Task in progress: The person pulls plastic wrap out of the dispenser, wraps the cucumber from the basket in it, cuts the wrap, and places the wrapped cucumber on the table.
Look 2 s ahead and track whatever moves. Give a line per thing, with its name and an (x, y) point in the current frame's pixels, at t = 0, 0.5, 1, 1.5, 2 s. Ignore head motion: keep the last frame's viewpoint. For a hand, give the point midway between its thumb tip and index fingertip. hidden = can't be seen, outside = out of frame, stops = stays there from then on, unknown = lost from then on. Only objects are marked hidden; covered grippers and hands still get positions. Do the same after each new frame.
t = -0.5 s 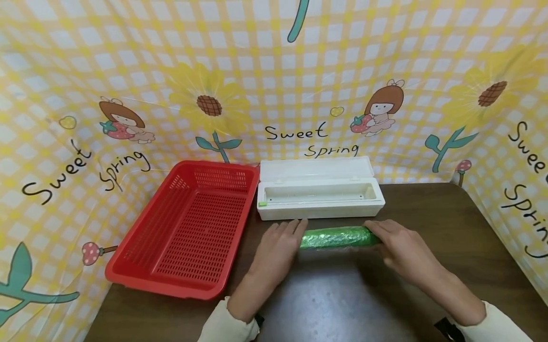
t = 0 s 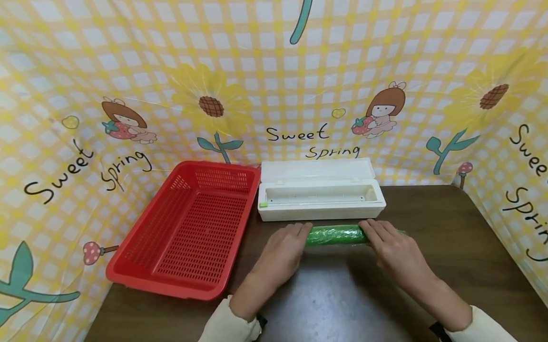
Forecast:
left hand: (296, 231) (290, 230) (282, 234) stops
right hand: (358, 229) (349, 235) (339, 235) (346, 233) (348, 232)

